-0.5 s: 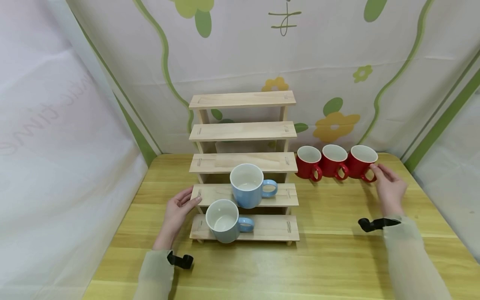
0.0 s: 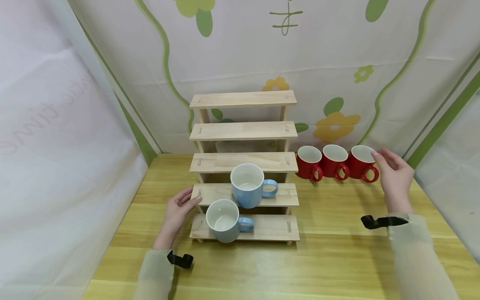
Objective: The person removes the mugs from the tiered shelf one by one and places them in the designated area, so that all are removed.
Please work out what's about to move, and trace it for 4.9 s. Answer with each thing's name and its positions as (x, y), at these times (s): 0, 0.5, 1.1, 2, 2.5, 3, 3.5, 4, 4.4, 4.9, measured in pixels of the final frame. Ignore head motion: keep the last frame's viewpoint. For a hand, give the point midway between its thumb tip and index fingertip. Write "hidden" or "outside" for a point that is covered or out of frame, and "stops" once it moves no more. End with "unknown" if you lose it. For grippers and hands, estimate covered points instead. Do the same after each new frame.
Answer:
light blue mug: (248, 186) (248, 186) (248, 186) (248, 186) (248, 185) (249, 185) (252, 185) (253, 184) (255, 186) (263, 182)
right hand: (382, 150) (364, 137) (325, 147) (276, 180) (268, 185) (268, 186) (270, 187) (272, 189) (275, 190) (285, 187)

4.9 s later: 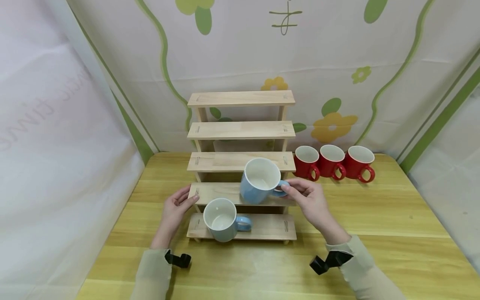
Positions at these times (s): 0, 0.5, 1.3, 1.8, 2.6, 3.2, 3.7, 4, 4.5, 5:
light blue mug: (260, 181) (271, 172) (299, 160) (324, 154) (355, 146) (350, 161) (341, 174) (337, 181) (334, 185) (334, 187)
right hand: (283, 187) (294, 179) (324, 170) (349, 166) (381, 160) (371, 173) (358, 184) (353, 190) (350, 194) (349, 198)

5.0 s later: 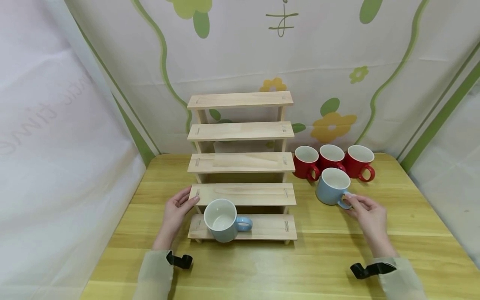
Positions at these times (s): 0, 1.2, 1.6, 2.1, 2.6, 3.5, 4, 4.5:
right hand: (349, 197) (357, 175) (342, 169) (304, 171) (274, 183) (250, 217) (246, 223) (241, 224)

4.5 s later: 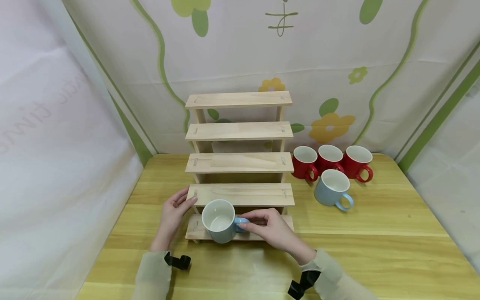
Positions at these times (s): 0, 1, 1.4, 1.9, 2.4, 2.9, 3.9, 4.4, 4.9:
light blue mug: (220, 221) (224, 221) (225, 221) (227, 221) (231, 221) (234, 221) (246, 212) (261, 199) (281, 186)
right hand: (239, 225) (243, 226) (244, 226) (246, 226) (251, 227) (254, 226) (269, 217) (286, 205) (306, 195)

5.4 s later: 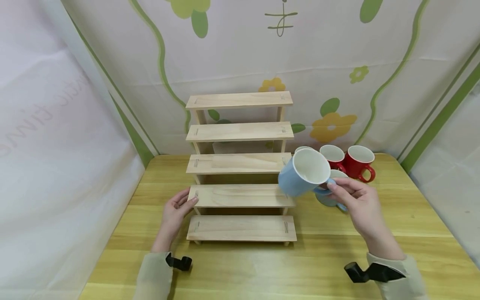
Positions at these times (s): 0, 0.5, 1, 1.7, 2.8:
light blue mug: (305, 172) (337, 161) (368, 159) (380, 175) (367, 186)
right hand: (330, 185) (363, 176) (395, 175) (404, 188) (384, 198)

